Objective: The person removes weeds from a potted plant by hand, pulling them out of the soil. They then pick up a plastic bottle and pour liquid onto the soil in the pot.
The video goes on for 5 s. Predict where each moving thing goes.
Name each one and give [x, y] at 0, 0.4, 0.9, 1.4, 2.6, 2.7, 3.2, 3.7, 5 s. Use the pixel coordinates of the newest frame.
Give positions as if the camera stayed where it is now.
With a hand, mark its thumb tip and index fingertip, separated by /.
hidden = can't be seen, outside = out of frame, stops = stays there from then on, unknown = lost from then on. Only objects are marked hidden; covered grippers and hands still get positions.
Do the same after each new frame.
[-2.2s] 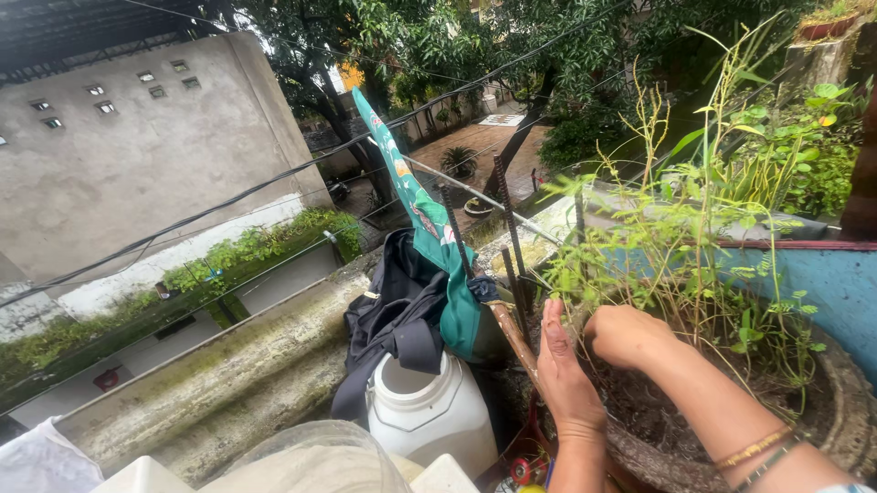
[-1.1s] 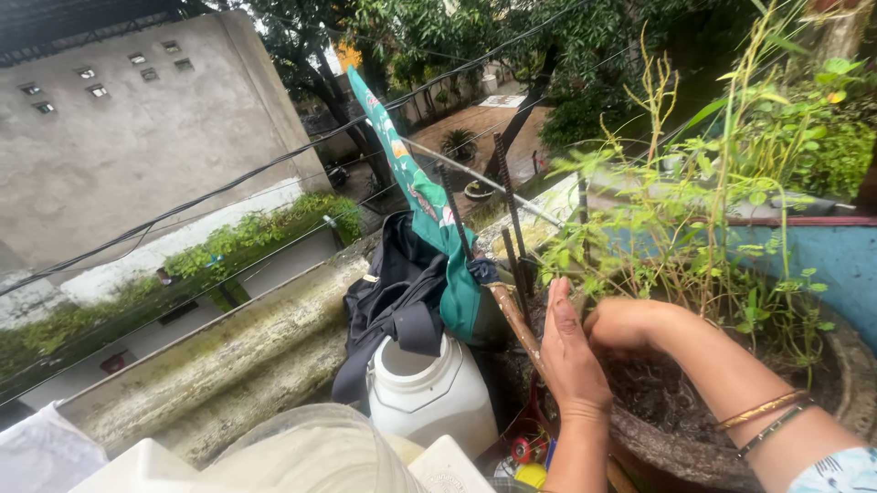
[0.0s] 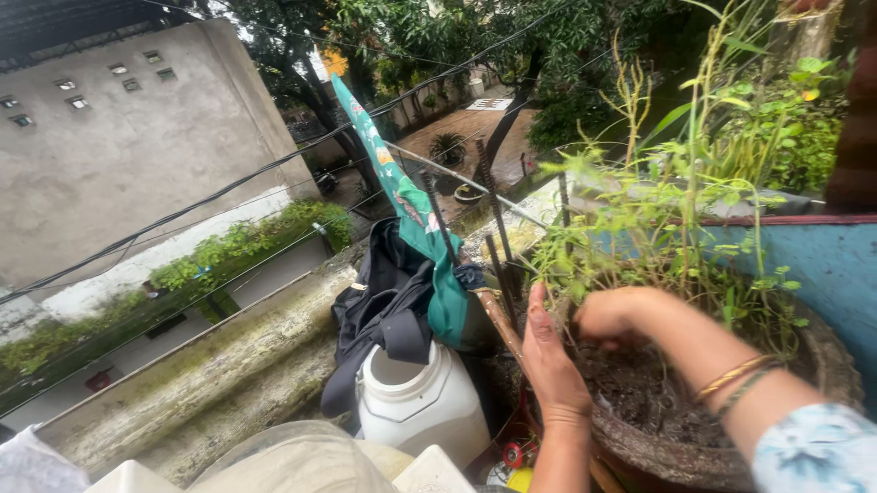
left hand: [532, 311]/[538, 285] [528, 312]/[535, 286] [529, 311]/[534, 285] [521, 312]/[526, 287] [518, 315]/[524, 290] [522, 315]/[528, 289] [544, 307]/[540, 284] [523, 311]/[527, 285] [644, 326]/[645, 297]
right hand: [588, 337]/[584, 348] [590, 327]/[572, 321] [583, 345]/[575, 350] [589, 324]/[615, 328] [614, 351]/[588, 337] [610, 364]/[585, 368] [606, 365]/[571, 356] [613, 371]/[588, 367] [807, 398]/[794, 397]

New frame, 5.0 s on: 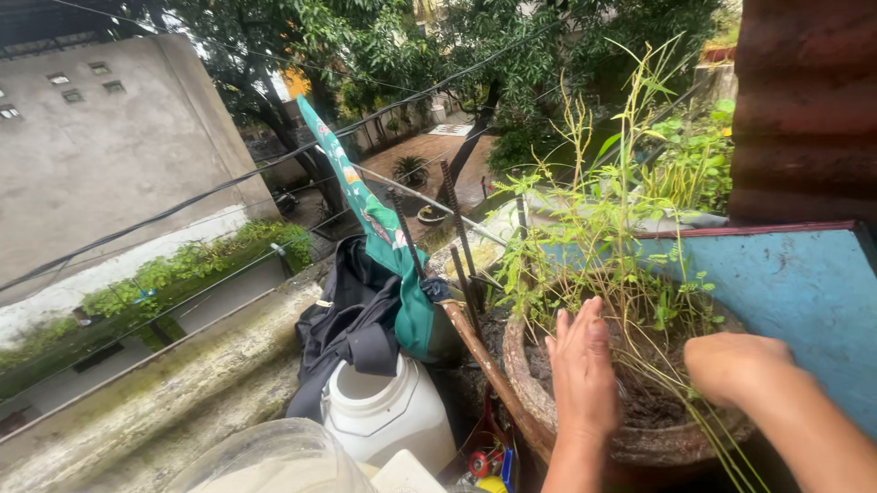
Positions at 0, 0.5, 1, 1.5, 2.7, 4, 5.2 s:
long green weed stalks: [702, 415] [694, 417] [704, 419] [699, 414] [690, 407] [679, 441] [679, 441]
left hand: [595, 323]/[597, 300] [590, 318]/[594, 299] [613, 315]/[616, 301] [610, 314]/[613, 301] [575, 308]/[588, 295] [542, 310]/[570, 303] [545, 308]/[575, 304]
right hand: [731, 384]/[722, 386] [715, 359]/[714, 361] [703, 358]/[709, 365] [709, 346]/[715, 353] [689, 338]/[677, 333] [638, 390]/[637, 393] [614, 343]/[608, 350]

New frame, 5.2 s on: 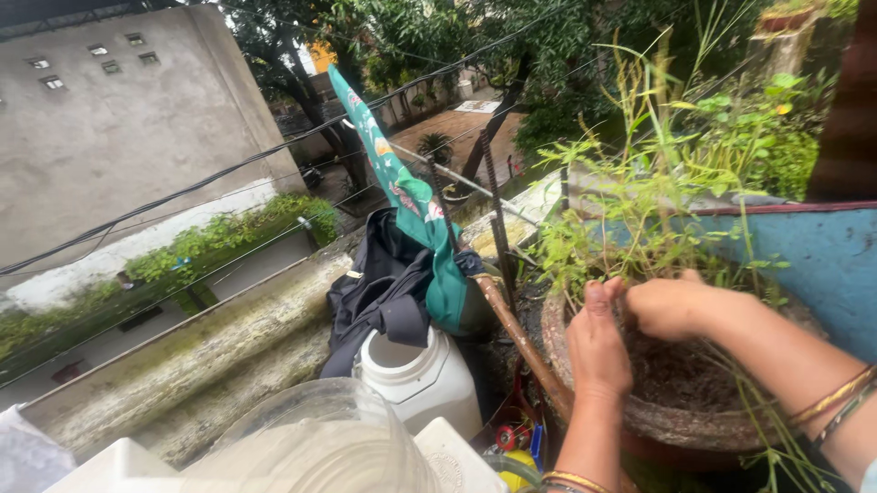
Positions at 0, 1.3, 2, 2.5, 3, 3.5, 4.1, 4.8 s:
long green weed stalks: [747, 397] [764, 381] [730, 384] [737, 395] [743, 408] [740, 399] [723, 387] [728, 396]
left hand: [589, 283]/[617, 281] [631, 337]/[640, 311] [633, 340]/[642, 320] [637, 328]/[637, 324] [640, 327]/[640, 318] [611, 325]/[625, 305] [617, 336]/[632, 321] [620, 355]/[641, 338]
right hand: [654, 323]/[646, 330] [708, 337]/[670, 328] [701, 339]/[680, 328] [699, 343]/[675, 332] [701, 344]/[676, 330] [704, 349]/[678, 335] [701, 348]/[674, 332] [692, 350]/[662, 327]

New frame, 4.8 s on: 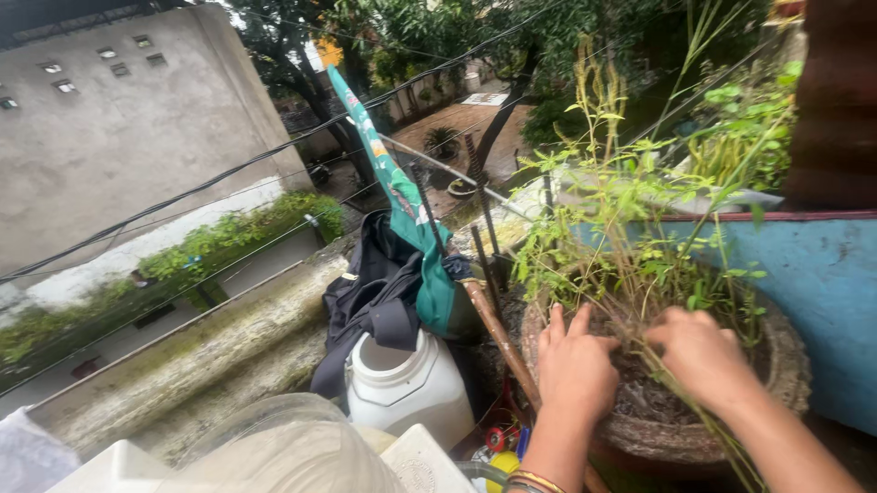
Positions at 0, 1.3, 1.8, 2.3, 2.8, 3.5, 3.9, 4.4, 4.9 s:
long green weed stalks: [696, 408] [687, 409] [688, 414] [693, 411] [715, 443] stops
left hand: [599, 361]/[621, 344] [615, 351]/[624, 339] [612, 357]/[625, 351] [616, 361]/[630, 349] [602, 342]/[616, 327] [604, 352]/[601, 289] [601, 356]/[596, 295] [608, 359]/[610, 311] [605, 362]/[609, 307]
right hand: [675, 356]/[647, 332] [681, 359]/[652, 338] [681, 357]/[650, 342] [676, 357]/[647, 343] [689, 329]/[664, 307] [647, 317]/[664, 290] [638, 315]/[662, 289] [631, 319]/[657, 294] [633, 321]/[652, 296]

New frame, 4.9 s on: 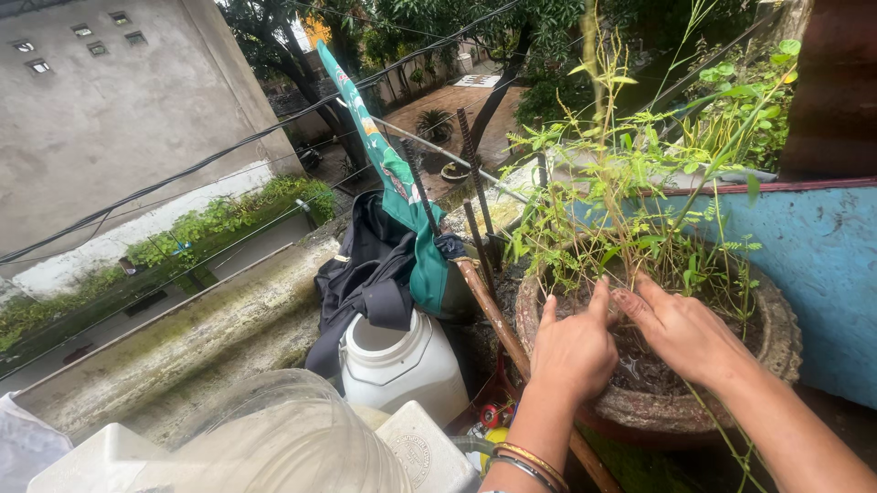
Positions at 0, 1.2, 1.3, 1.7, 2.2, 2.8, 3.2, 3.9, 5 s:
left hand: [595, 334]/[599, 280] [592, 310]/[606, 294] [577, 299]/[588, 279] [590, 340]/[609, 333] [572, 341]/[584, 307] [562, 340]/[556, 286] [561, 339]/[555, 288] [563, 338]/[563, 297] [584, 280]/[594, 268]
right hand: [623, 294]/[642, 270] [646, 315]/[660, 296] [650, 335]/[660, 303] [645, 357]/[620, 340] [653, 373]/[626, 365] [628, 370]/[602, 361] [628, 372]/[591, 362] [631, 376]/[605, 362] [637, 359]/[594, 343]

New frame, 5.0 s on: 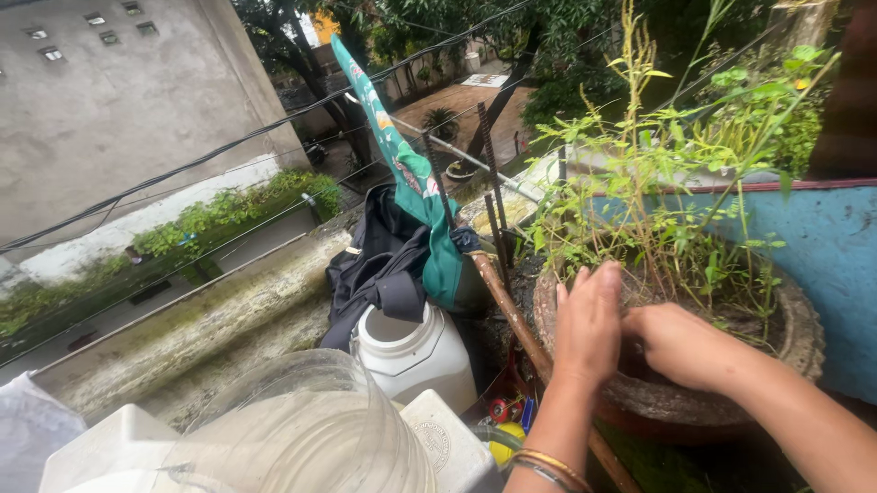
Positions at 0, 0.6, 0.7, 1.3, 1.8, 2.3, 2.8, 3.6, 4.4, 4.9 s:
left hand: [609, 275]/[616, 264] [603, 283]/[620, 277] [603, 284]/[618, 278] [622, 286]/[626, 286] [629, 288]/[634, 292] [628, 292]/[634, 301] [622, 291]/[629, 294] [608, 286]/[622, 284] [559, 276]/[597, 273] [570, 277]/[598, 273]
right hand: [658, 356]/[612, 340] [662, 364]/[619, 354] [672, 363]/[640, 357] [678, 375]/[667, 364] [685, 372]/[684, 372] [664, 353]/[634, 340] [656, 361]/[631, 350] [658, 379]/[629, 368] [640, 356]/[600, 343] [694, 373]/[647, 355]

